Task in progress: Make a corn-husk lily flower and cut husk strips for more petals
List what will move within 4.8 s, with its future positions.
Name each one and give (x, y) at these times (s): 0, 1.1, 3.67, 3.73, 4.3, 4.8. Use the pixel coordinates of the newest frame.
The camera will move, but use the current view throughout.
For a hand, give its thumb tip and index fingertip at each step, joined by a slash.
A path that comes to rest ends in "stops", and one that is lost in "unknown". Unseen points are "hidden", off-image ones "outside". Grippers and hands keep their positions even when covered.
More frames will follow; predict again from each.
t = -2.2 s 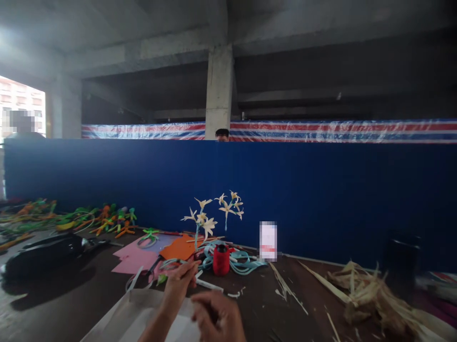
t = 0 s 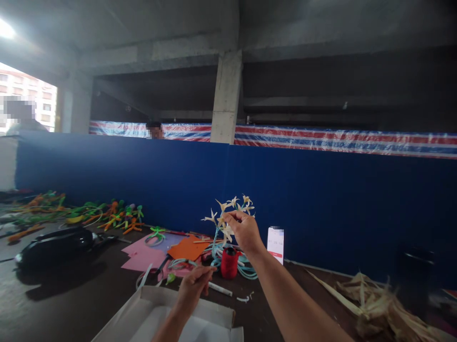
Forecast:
corn-husk lily sprig: (220, 221) (206, 221) (217, 203) stops
left hand: (211, 271)/(216, 269) (205, 268)/(206, 265) (225, 235)/(224, 234) (225, 235)/(225, 235) stops
right hand: (224, 213)/(223, 218) (225, 281)/(221, 285) unknown

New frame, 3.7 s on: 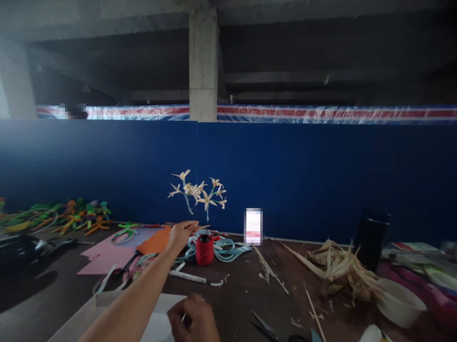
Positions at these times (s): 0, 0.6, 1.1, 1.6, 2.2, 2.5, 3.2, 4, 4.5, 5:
corn-husk lily sprig: (186, 191) (185, 192) (183, 190) (185, 190) (182, 190) (183, 189) (170, 198) (191, 190) (189, 192) (178, 194)
left hand: (197, 224)/(198, 223) (197, 226)/(198, 225) (197, 225)/(198, 227) (196, 224)/(197, 226) (195, 225)/(196, 226) (197, 227)/(197, 228) (196, 231)/(197, 233) stops
right hand: (176, 318)/(168, 319) (202, 250)/(214, 237) unknown

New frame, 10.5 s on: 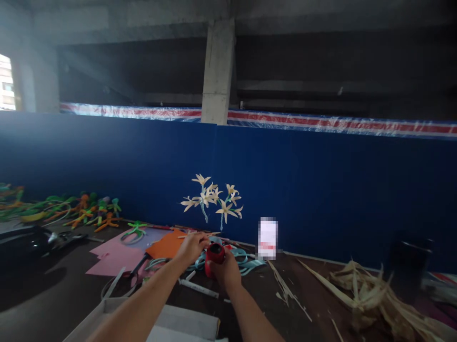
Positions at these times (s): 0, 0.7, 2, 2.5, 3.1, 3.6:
corn-husk lily sprig: (201, 195) (205, 194) (201, 200) (196, 201) (191, 202) (199, 200)

